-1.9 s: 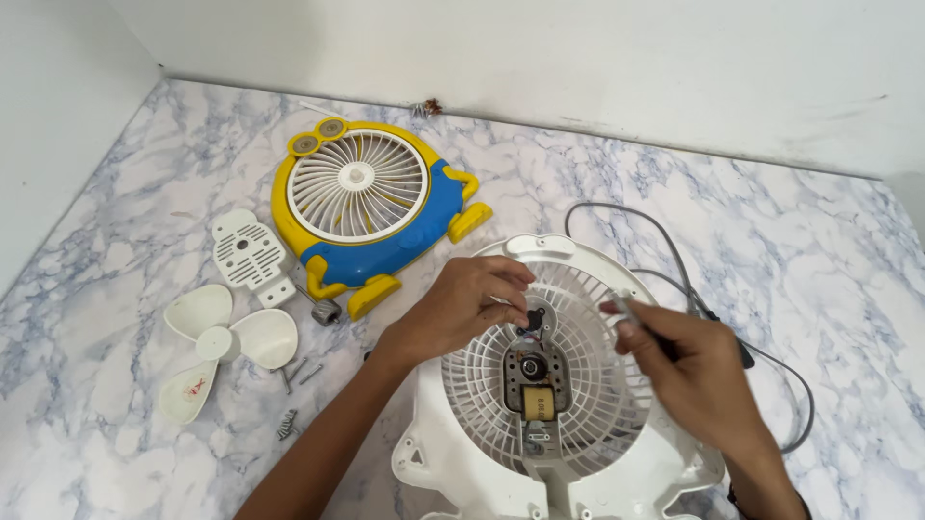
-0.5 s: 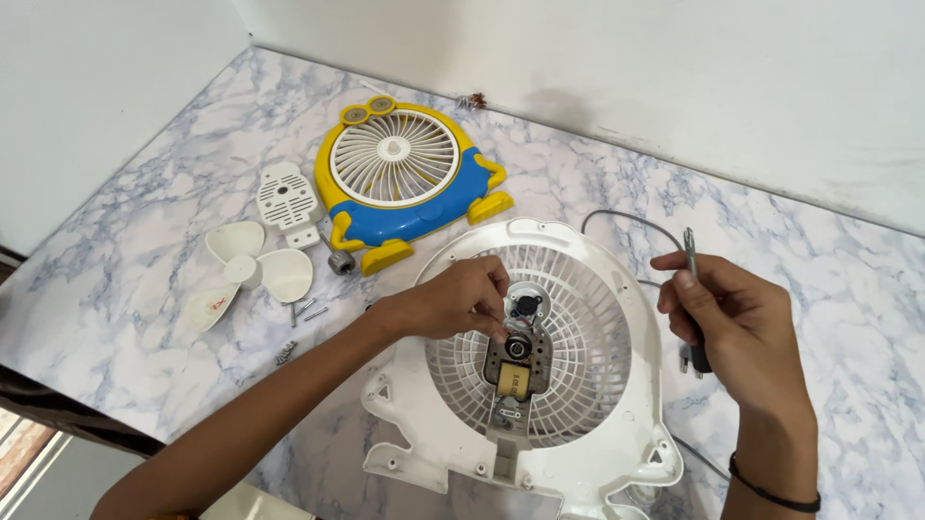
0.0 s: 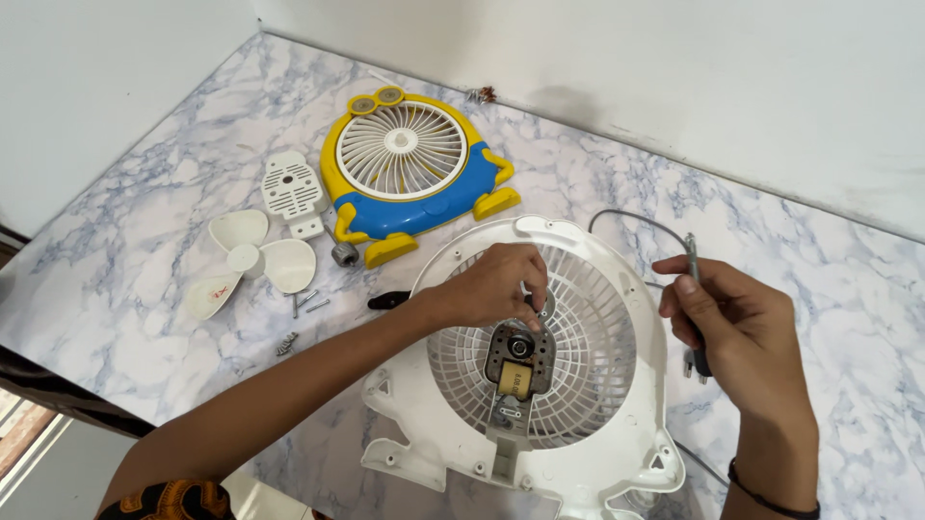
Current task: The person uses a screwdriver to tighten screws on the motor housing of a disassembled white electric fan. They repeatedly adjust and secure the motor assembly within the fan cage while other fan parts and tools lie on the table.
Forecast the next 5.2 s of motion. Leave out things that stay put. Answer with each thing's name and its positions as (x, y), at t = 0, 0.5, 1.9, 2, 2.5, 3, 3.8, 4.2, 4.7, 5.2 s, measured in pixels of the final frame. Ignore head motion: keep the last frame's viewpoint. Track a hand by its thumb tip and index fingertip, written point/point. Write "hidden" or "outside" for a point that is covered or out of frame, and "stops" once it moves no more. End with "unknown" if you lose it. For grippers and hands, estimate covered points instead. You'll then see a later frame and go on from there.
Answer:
black-handled screwdriver: (697, 303) (618, 320) (688, 315) (687, 308) (617, 302) (609, 308) (606, 308) stops
left hand: (537, 330)/(535, 310) (571, 299)/(553, 284) (533, 298)/(541, 287) (523, 289)/(533, 280) (509, 297)/(516, 300) (506, 305)/(512, 309) stops
right hand: (682, 279)/(658, 268) (557, 328)/(587, 317) (665, 293)/(654, 276) (666, 295)/(654, 265) (612, 302)/(583, 267) (601, 310)/(573, 281) (591, 300)/(566, 283) (590, 300)/(564, 286) (583, 298)/(563, 287) (576, 298)/(559, 293)

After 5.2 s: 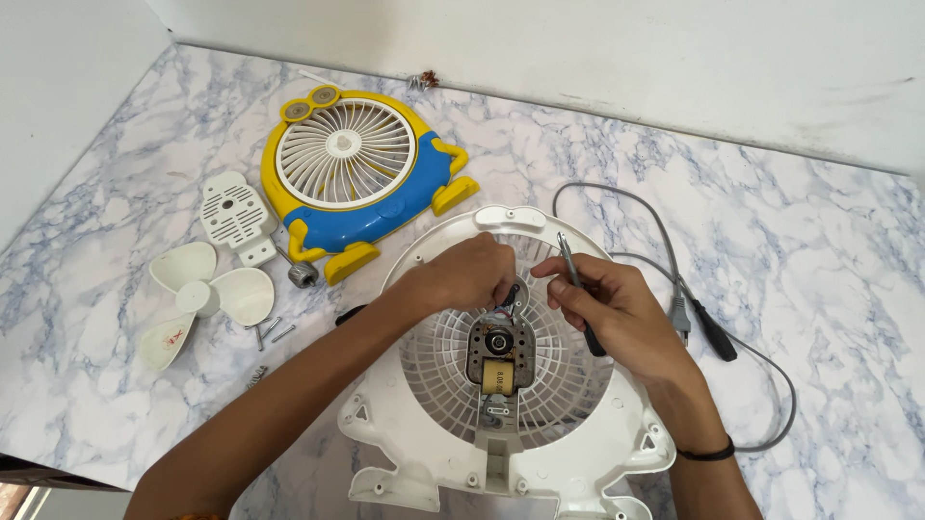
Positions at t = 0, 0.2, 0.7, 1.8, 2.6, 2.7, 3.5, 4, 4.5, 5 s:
black-handled screwdriver: (580, 295) (580, 294) (579, 285) (574, 284) (519, 287) (521, 291) (522, 289) (520, 292) (488, 293) (480, 270)
left hand: (487, 300)/(492, 302) (499, 292)/(493, 290) (511, 282)/(511, 275) (435, 288)/(404, 215) (419, 291)/(421, 246) (421, 293)/(421, 250) (425, 294)/(421, 249) (426, 298)/(421, 253) (429, 290)/(424, 254) (417, 287)/(394, 232)
right hand: (553, 286)/(535, 283) (551, 287)/(533, 281) (551, 290)/(533, 276) (566, 294)/(552, 239) (537, 300)/(513, 280) (546, 300)/(521, 280) (541, 300)/(522, 279) (539, 302)/(520, 282) (491, 293)/(502, 283) (485, 280)/(480, 259)

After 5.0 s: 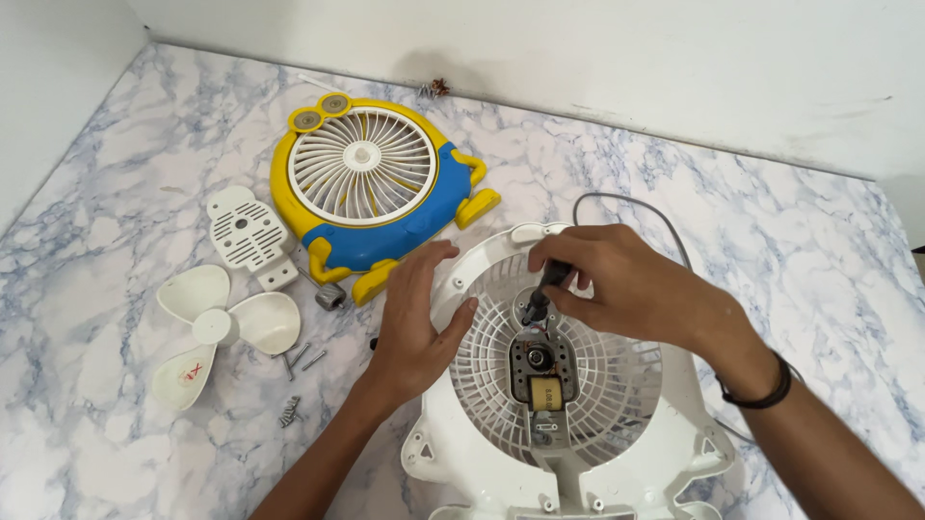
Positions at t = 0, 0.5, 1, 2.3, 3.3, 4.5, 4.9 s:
black-handled screwdriver: (546, 286) (577, 283) (561, 283) (556, 288) (554, 292) (557, 278) (563, 284)
left hand: (473, 303)/(451, 248) (552, 315)/(547, 221) (557, 312)/(544, 225) (548, 300)/(552, 237) (545, 307)/(556, 244) (547, 303)/(549, 253) (552, 317)/(558, 254)
right hand: (553, 297)/(545, 275) (540, 290)/(585, 281) (560, 298)/(567, 275) (563, 295)/(544, 276) (574, 302)/(551, 274) (557, 293)/(547, 262) (556, 300)/(573, 260)

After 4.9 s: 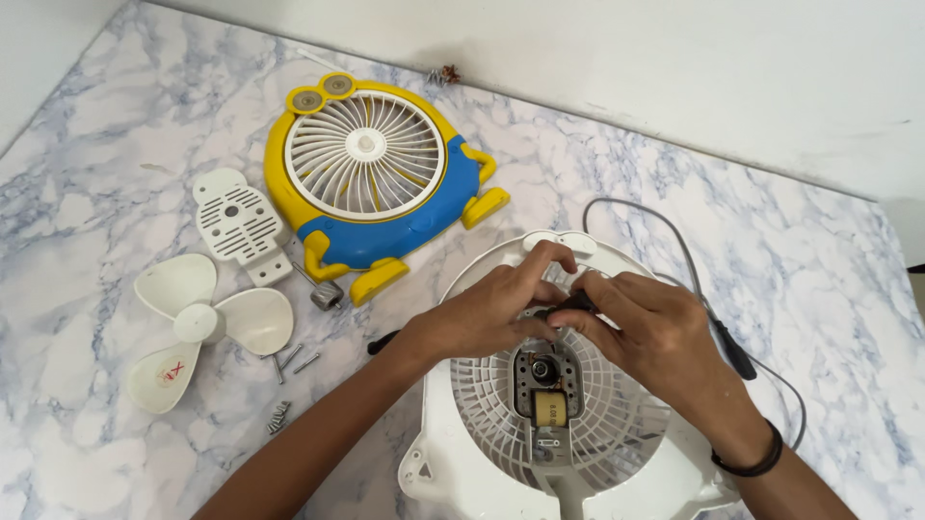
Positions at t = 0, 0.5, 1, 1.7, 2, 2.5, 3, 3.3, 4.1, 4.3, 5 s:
black-handled screwdriver: (571, 303) (563, 311) (548, 324) (549, 314) (551, 326) (577, 328) (542, 333) (550, 333) (582, 327) (576, 320) (559, 331)
white fan housing with motor: (548, 389) (549, 392) (553, 387) (550, 390) (549, 397) (547, 411) (535, 397) (536, 397) (549, 410) stops
left hand: (554, 334)/(566, 269) (548, 326)/(559, 256) (542, 340)/(557, 251) (537, 327)/(565, 256) (540, 327)/(569, 252) (523, 252)/(529, 209) (513, 263)/(535, 251) (511, 262)/(531, 249) (515, 260)/(537, 245) (519, 271)/(539, 254) (521, 282)/(521, 250)
right hand: (562, 319)/(583, 279) (589, 323)/(549, 285) (575, 324)/(530, 310) (556, 312)/(541, 291) (559, 313)/(546, 285) (581, 347)/(581, 327) (570, 343)/(580, 347) (557, 341)/(592, 341) (571, 334)/(597, 320) (545, 312)/(586, 314) (561, 341)/(577, 328)

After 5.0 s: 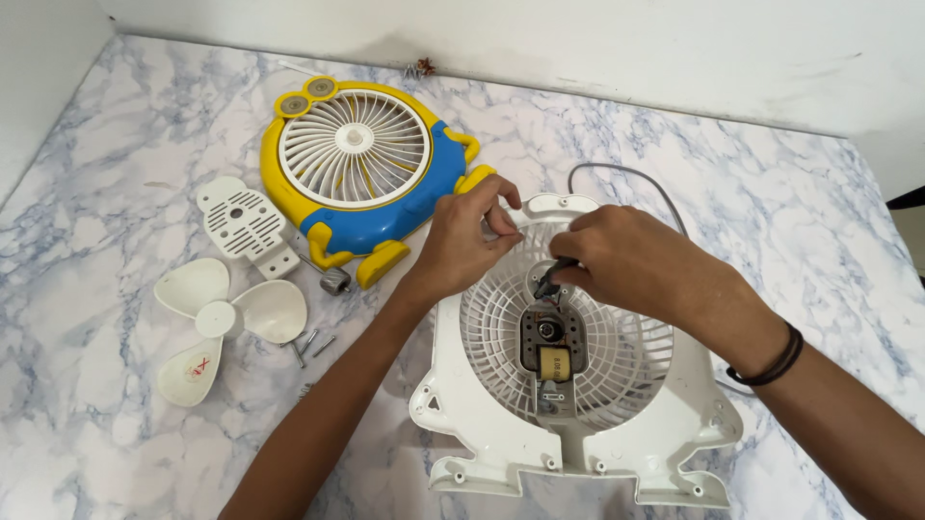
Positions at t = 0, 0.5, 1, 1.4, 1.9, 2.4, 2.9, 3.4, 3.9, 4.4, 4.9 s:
black-handled screwdriver: (556, 273) (566, 269) (574, 267) (572, 275) (565, 277) (557, 277) (548, 280) (549, 289) (613, 278) (580, 313) (577, 323)
left hand: (517, 237)/(513, 206) (512, 242)/(509, 219) (515, 243)/(508, 208) (512, 240)/(512, 201) (510, 233)/(504, 214) (510, 220)/(513, 191) (512, 224)/(514, 197) (515, 227)/(517, 200) (517, 241)/(523, 213) stops
right hand: (559, 282)/(573, 268) (547, 280)/(550, 267) (561, 262)/(576, 248) (585, 287)/(568, 269) (557, 292)/(557, 275) (556, 283)/(557, 276) (543, 282)/(556, 266) (548, 286)/(565, 266) (604, 277)/(614, 264) (583, 344)/(580, 319) (596, 347)/(591, 332)

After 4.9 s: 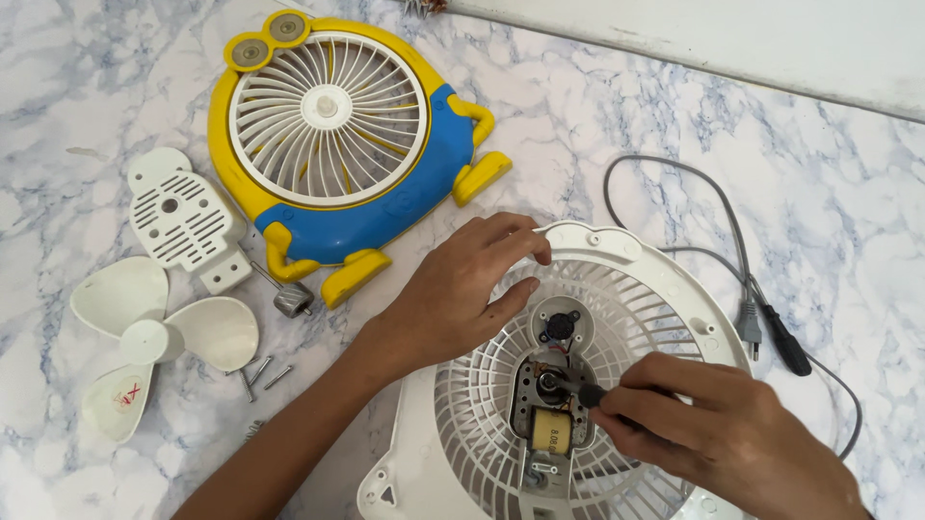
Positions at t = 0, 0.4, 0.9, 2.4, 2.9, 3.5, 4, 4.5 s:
black-handled screwdriver: (596, 396) (605, 416) (705, 419) (672, 418) (721, 419) (670, 428) (731, 442) (716, 430)
left hand: (534, 289)/(542, 261) (535, 292)/(543, 264) (565, 395)/(585, 362) (544, 460)/(580, 376) (531, 452)/(555, 389) (556, 492)/(603, 358) (468, 339)/(468, 329) (469, 358)/(478, 315)
right hand: (615, 434)/(611, 412) (606, 446)/(609, 425) (696, 422)/(728, 410) (648, 435)/(669, 418) (704, 421)/(730, 406) (670, 416)/(684, 393) (745, 355)/(743, 345) (716, 375)/(702, 353)

